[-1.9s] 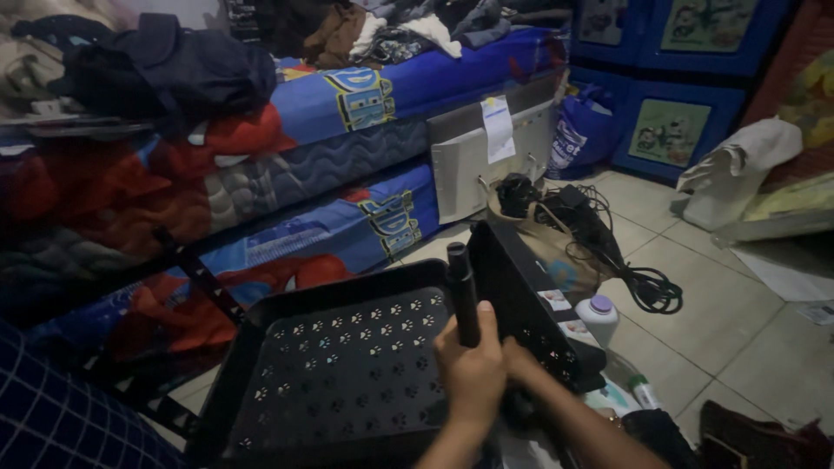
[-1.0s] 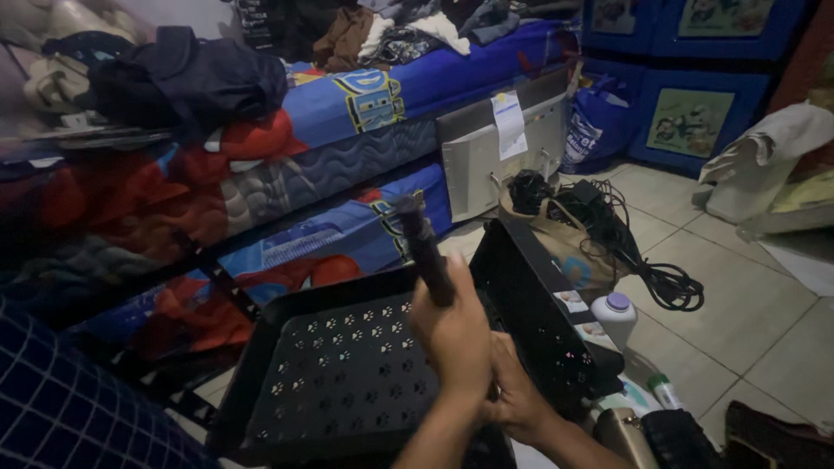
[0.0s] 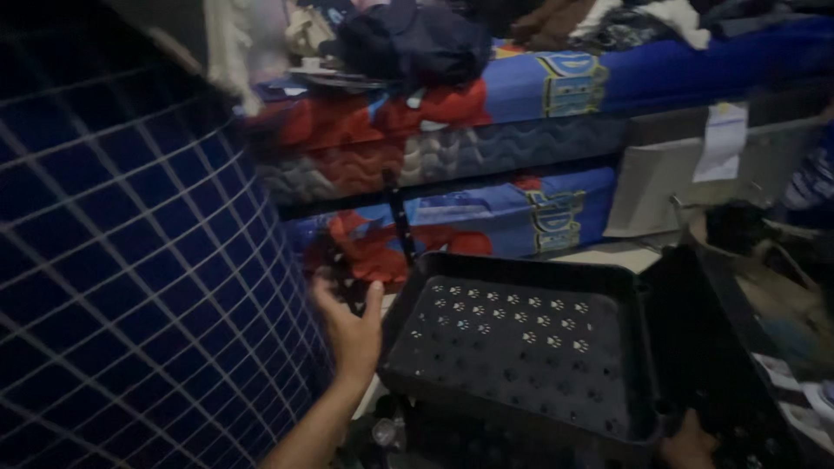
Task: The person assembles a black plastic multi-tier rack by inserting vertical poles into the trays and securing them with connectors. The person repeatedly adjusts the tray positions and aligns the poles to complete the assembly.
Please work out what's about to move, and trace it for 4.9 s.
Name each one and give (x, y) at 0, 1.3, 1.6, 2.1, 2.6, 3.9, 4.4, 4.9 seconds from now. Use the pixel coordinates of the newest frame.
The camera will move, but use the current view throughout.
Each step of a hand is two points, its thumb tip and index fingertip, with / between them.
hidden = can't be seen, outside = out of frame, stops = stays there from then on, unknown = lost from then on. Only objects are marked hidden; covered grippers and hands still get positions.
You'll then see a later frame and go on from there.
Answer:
black paw-print tray: (515, 345) (515, 345) (515, 345) (515, 345) (515, 345) (515, 345) (515, 345) (509, 366)
black plastic pole: (341, 284) (389, 272) (361, 202) (385, 353) (396, 393) hidden hidden hidden
black plastic pole: (400, 221) (400, 221) (400, 221) (400, 221) (417, 212) (496, 174) hidden hidden
left hand: (379, 281)/(331, 265) (388, 283)/(386, 303) (351, 234)/(360, 246) (381, 359)/(376, 358) (385, 375)/(380, 382) (428, 299)/(440, 294) (514, 348)/(507, 320) outside/(599, 449)
right hand: (669, 411)/(712, 394) (370, 374)/(390, 327) (360, 374)/(384, 315) (406, 289)/(424, 269) (394, 231)/(401, 229) (481, 209)/(492, 194) outside/(717, 459) (671, 465)/(702, 436)

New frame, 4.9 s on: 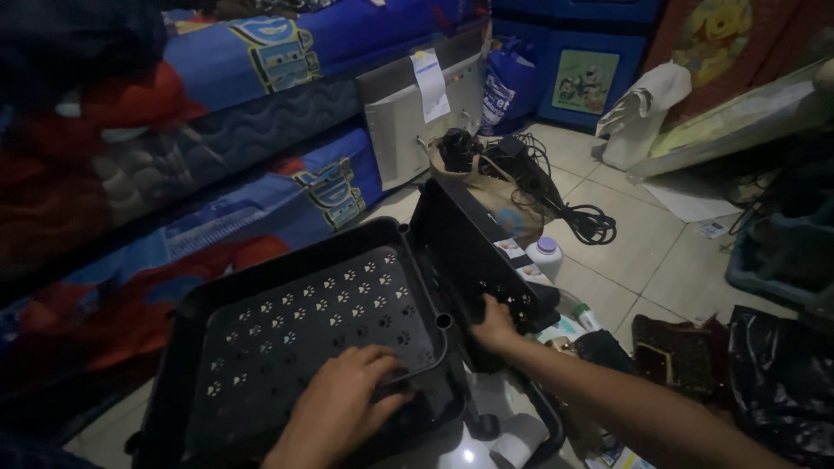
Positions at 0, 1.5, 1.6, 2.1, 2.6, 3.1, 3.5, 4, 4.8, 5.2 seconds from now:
black paw-print tray: (306, 345) (292, 329) (293, 327) (298, 310) (338, 293) (322, 317) (334, 312) (311, 308) (246, 318) (256, 317)
left hand: (405, 403)/(401, 364) (407, 370)/(404, 357) (408, 367)/(401, 355) (374, 260)/(364, 254) (413, 227)/(390, 222) (401, 200)/(378, 193) (177, 297)/(170, 288) (211, 412)/(221, 387) (156, 434)/(176, 401) (147, 335)/(158, 317)
right hand: (473, 325)/(480, 291) (448, 341)/(439, 325) (447, 348)/(435, 327) (435, 262)/(430, 257) (401, 248)/(394, 232) (398, 256)/(390, 241) (444, 174)/(435, 171) outside/(137, 385) outside/(108, 421) (124, 308)/(88, 284)

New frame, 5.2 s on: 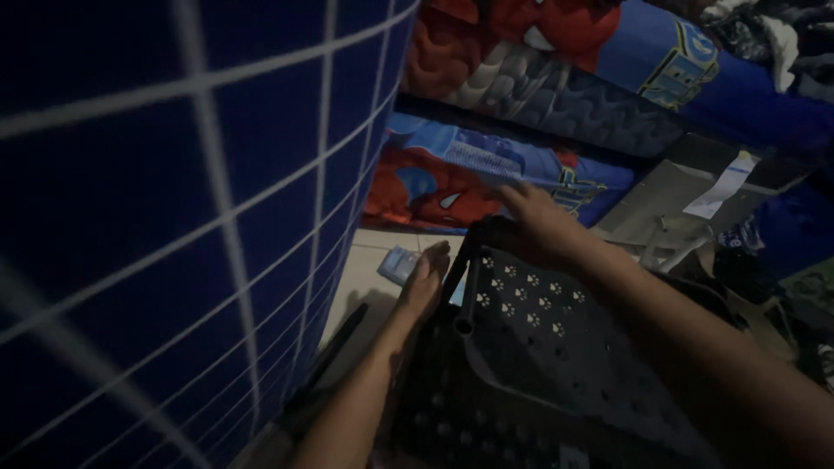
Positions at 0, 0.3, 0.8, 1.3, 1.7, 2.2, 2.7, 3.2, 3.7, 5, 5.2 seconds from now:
black paw-print tray: (593, 358) (585, 346) (570, 343) (572, 343) (594, 342) (615, 376) (586, 363) (674, 315) (824, 317) (641, 390) (641, 390)
left hand: (446, 254)/(451, 243) (455, 264)/(464, 254) (453, 261)/(456, 259) (454, 266)/(453, 261) (452, 267)/(458, 252) (476, 270)/(477, 285) (504, 284)/(508, 294) (530, 201)/(545, 232) outside/(671, 416) (690, 449)/outside (671, 436)/(642, 463)
right hand: (490, 238)/(483, 196) (481, 241)/(462, 223) (466, 234)/(468, 239) (463, 236)/(465, 240) (493, 219)/(492, 216) (614, 285)/(622, 244) (766, 419)/(744, 435) outside outside outside/(585, 463) outside/(566, 459)

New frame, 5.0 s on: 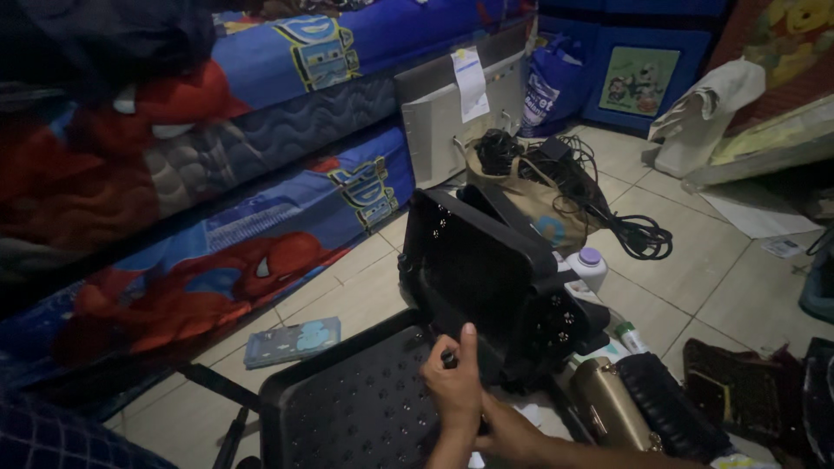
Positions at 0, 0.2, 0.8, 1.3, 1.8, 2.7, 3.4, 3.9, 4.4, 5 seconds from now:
black plastic pole: (456, 378) (456, 379) (446, 384) (445, 367) (460, 441) hidden hidden hidden hidden hidden
black plastic pole: (413, 287) (413, 287) (413, 287) (413, 287) (413, 287) (378, 281) (348, 256) (404, 298) hidden hidden
left hand: (467, 328)/(465, 365) (457, 328)/(456, 367) (441, 331)/(457, 344) (429, 315)/(450, 342) (484, 458)/(469, 458) (458, 416)/(424, 367) (460, 418)/(420, 359) outside/(334, 432) outside outside
right hand: (461, 443)/(460, 384) (463, 426)/(457, 389) (458, 419)/(455, 397) (461, 409)/(463, 391) (443, 363)/(447, 332) (380, 289)/(391, 297) (363, 244)/(372, 261) (423, 315)/(434, 291) outside outside

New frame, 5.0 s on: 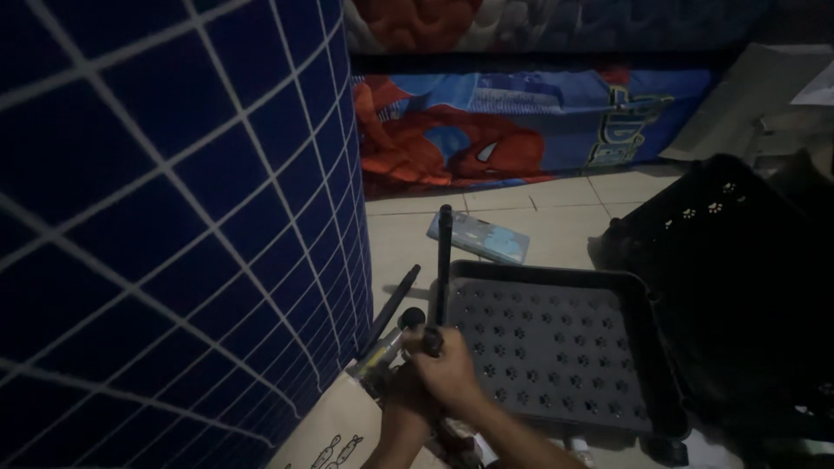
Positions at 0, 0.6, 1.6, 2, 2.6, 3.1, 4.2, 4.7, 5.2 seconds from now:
black paw-print tray with wheeled base: (554, 352) (554, 352) (554, 352) (554, 352) (554, 352) (535, 347) (518, 372) (548, 369) (542, 332)
black plastic pole: (427, 354) (450, 353) hidden hidden hidden hidden hidden hidden hidden
black plastic pole: (444, 248) (444, 248) (445, 250) (441, 256) (460, 148) (450, 256) (432, 264) stops
black caster wheel: (666, 451) (666, 451) hidden hidden hidden hidden hidden outside hidden
left hand: (441, 387)/(436, 380) (445, 383)/(443, 376) (446, 297)/(438, 290) (443, 295)/(439, 289) (444, 290)/(435, 277) (443, 290)/(434, 274) (434, 294)/(424, 269) (452, 298)/(438, 271) (423, 280)/(410, 263)
right hand: (405, 339)/(413, 355) (413, 326)/(427, 354) (421, 247)/(427, 248) (414, 255)/(427, 269) (452, 166)/(452, 153) (499, 264)/(504, 246) (650, 416)/(644, 406) (678, 372)/(672, 392) (669, 320)/(668, 313)

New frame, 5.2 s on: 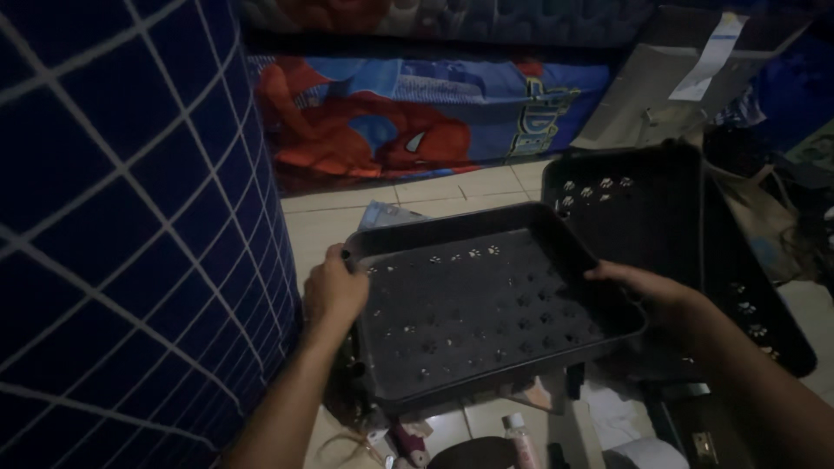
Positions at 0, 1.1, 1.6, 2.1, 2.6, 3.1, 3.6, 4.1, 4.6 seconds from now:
black paw-print tray with wheeled base: (482, 302) (555, 228) (482, 320) (479, 323) (482, 328) (486, 325) (490, 326) (500, 326) (489, 331)
black caster wheel: hidden hidden (648, 435) (633, 429) (621, 427) (628, 435) (614, 409) (639, 454) hidden
left hand: (356, 266)/(340, 250) (545, 297)/(519, 269) (455, 284)/(453, 267) (453, 278)/(455, 260) (457, 278)/(460, 263) (465, 279)/(465, 261) (474, 279)/(475, 261) (477, 281)/(479, 266) (475, 322)/(475, 292)
right hand: (592, 273)/(590, 266) (584, 333)/(607, 227) outside/(597, 434) (598, 462)/(589, 430) outside/(586, 409) (634, 459)/(585, 370) (706, 329)/(629, 358) (621, 276)/(582, 286) outside/(794, 177)

